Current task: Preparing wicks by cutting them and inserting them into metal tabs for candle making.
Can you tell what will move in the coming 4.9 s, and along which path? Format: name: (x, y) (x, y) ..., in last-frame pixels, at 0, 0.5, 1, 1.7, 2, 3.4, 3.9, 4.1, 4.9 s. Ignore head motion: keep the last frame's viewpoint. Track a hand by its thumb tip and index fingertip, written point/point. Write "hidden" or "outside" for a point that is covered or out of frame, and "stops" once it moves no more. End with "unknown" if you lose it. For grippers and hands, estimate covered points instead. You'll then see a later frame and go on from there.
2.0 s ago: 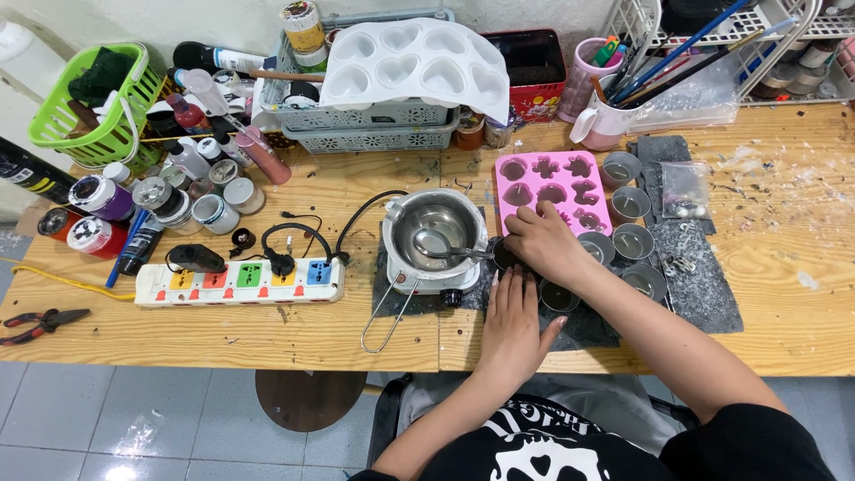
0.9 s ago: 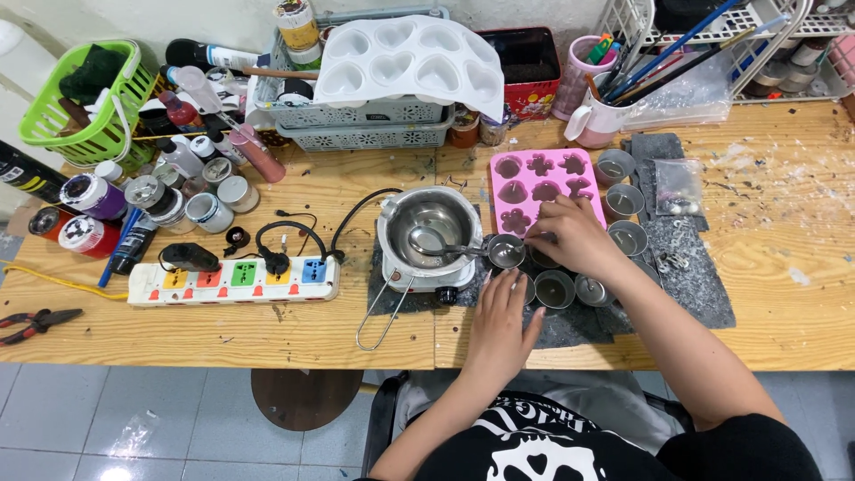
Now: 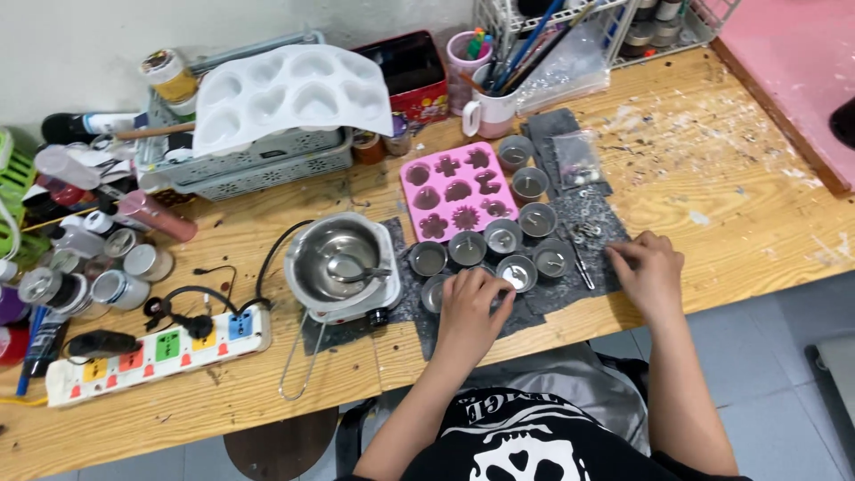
short wick with metal tab: hidden hidden hidden (548, 263) (518, 278) hidden hidden hidden hidden
left hand: (513, 299)/(508, 292) (568, 259)/(560, 241) (567, 232)/(563, 221) (544, 273)/(550, 255) (506, 288)/(509, 272) (490, 306)/(441, 275) stops
right hand: (609, 253)/(612, 247) (591, 217)/(587, 204) (587, 217)/(587, 209) (559, 271)/(558, 261) (530, 284)/(534, 277) (430, 261)/(433, 257) stops

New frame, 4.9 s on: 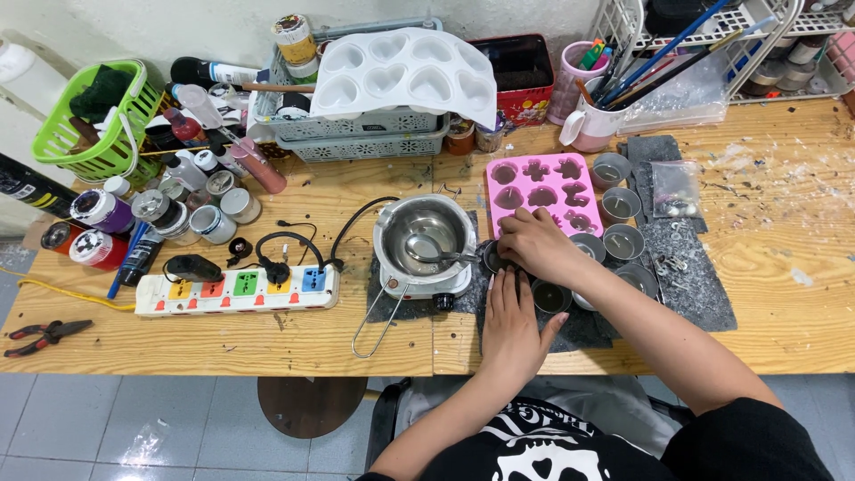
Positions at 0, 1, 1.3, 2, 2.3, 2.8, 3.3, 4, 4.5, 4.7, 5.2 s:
left hand: (564, 315)/(518, 274) (565, 315)/(521, 278) (565, 316)/(520, 277) (565, 316)/(519, 275) (563, 318)/(520, 275) (550, 287)/(543, 259) (572, 250)/(568, 225) (604, 245)/(595, 222) (648, 238)/(645, 225) (649, 238)/(643, 225) (678, 241)/(677, 221)
right hand: (505, 259)/(508, 255) (506, 256)/(507, 253) (507, 257)/(508, 252) (508, 259)/(508, 254) (523, 252)/(518, 244) (714, 236)/(719, 220) (681, 247)/(682, 234) (662, 237)/(676, 229) (663, 225)/(669, 223) (668, 232)/(673, 226) (694, 255)/(702, 242)

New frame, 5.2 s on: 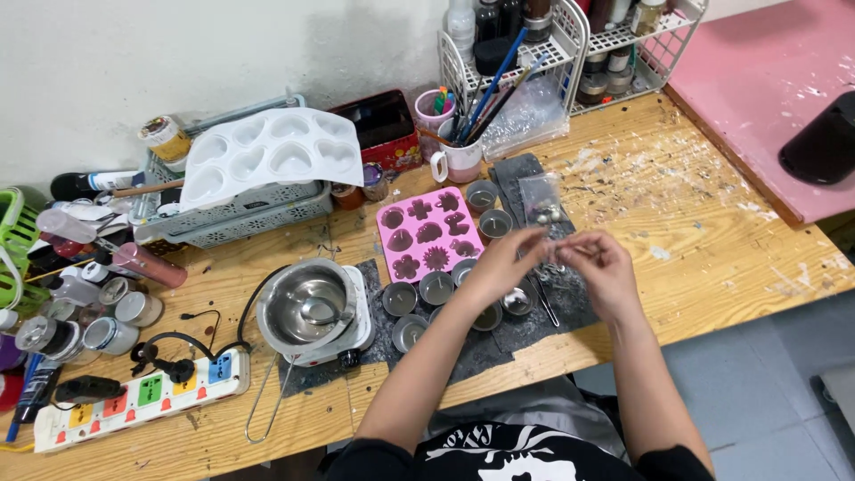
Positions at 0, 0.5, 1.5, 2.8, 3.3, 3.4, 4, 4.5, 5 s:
short wick with metal tab: (552, 249) (503, 285) (486, 284) (487, 276) (500, 287) (500, 288) (500, 281) (487, 235) (457, 225)
left hand: (546, 247)/(545, 228) (499, 287)/(491, 277) (487, 287)/(472, 282) (488, 278)/(487, 272) (501, 298)/(492, 290) (503, 298)/(493, 291) (497, 286)/(490, 285) (442, 248)/(441, 231) (399, 259)/(405, 243)
right hand: (566, 255)/(569, 242) (512, 297)/(514, 274) (499, 289)/(503, 281) (502, 286)/(499, 278) (510, 296)/(507, 285) (506, 299)/(505, 285) (511, 289)/(509, 280) (495, 246)/(492, 235) (467, 229)/(467, 221)

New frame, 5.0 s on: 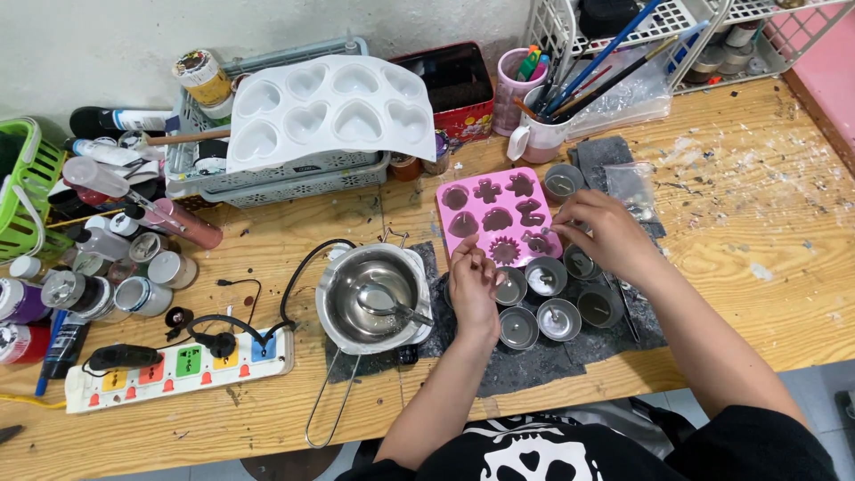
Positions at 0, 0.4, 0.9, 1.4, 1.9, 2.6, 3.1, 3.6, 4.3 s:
short wick with metal tab: (548, 230) (506, 249) (503, 248) (503, 251) (508, 252) (515, 254) stops
short wick with metal tab: hidden hidden hidden hidden (503, 263) (561, 280) (578, 298) (583, 308) (587, 301)
left hand: (470, 257)/(478, 239) (468, 262)/(475, 246) (471, 264)/(478, 246) (470, 262)/(478, 246) (481, 254)/(502, 226) (553, 274)/(562, 269) (577, 292)/(572, 278) (576, 303)/(582, 299) (586, 301)/(581, 298)
right hand: (558, 235)/(559, 225) (518, 253)/(515, 246) (513, 254)/(510, 247) (513, 256)/(512, 246) (526, 271)/(522, 247) (571, 289)/(570, 279) (587, 316)/(592, 301) (590, 324)/(594, 312) (598, 313)/(596, 298)

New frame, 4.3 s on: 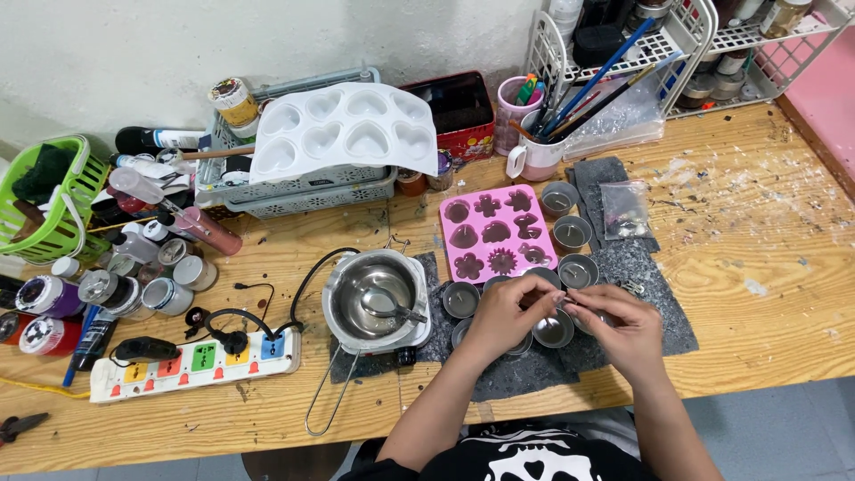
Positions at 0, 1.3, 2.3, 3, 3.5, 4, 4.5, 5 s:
short wick with metal tab: (561, 299) (569, 302) (565, 296) (523, 216) (520, 220) stops
left hand: (558, 298)/(556, 296) (576, 311)/(567, 272) (566, 306)/(575, 273) (521, 281)/(502, 256) (518, 280)/(489, 247) stops
right hand: (573, 311)/(570, 296) (579, 309)/(579, 299) (574, 309)/(575, 293) (529, 224)/(531, 217) (526, 222)/(526, 212) (526, 228)/(524, 222) (527, 232)/(523, 222) (554, 222)/(552, 212)

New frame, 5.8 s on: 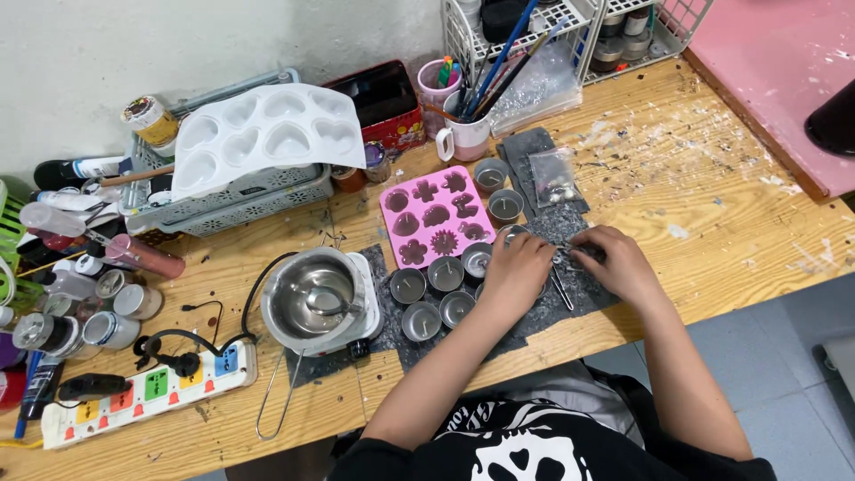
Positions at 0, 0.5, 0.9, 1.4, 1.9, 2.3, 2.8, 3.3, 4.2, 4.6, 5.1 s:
short wick with metal tab: hidden hidden hidden hidden hidden (549, 266) (500, 265) (484, 262) (496, 228) (430, 246) (408, 256)
left hand: (545, 264)/(549, 250) (565, 260)/(564, 260) (571, 271)/(571, 262) (544, 242)/(547, 239) (544, 242)/(544, 240) (552, 272)/(551, 253) (489, 277)/(495, 263) (472, 274)/(480, 256) (503, 301)/(495, 273) (478, 297)/(436, 266) (478, 295)/(434, 262)
right hand: (574, 256)/(575, 242) (582, 274)/(586, 267) (581, 279)/(584, 269) (555, 265)/(553, 253) (555, 270)/(555, 259) (555, 273)/(558, 270) (508, 272)/(508, 266) (497, 269)/(492, 260) (508, 234)/(506, 221) (443, 251)/(441, 241) (429, 262)/(413, 256)

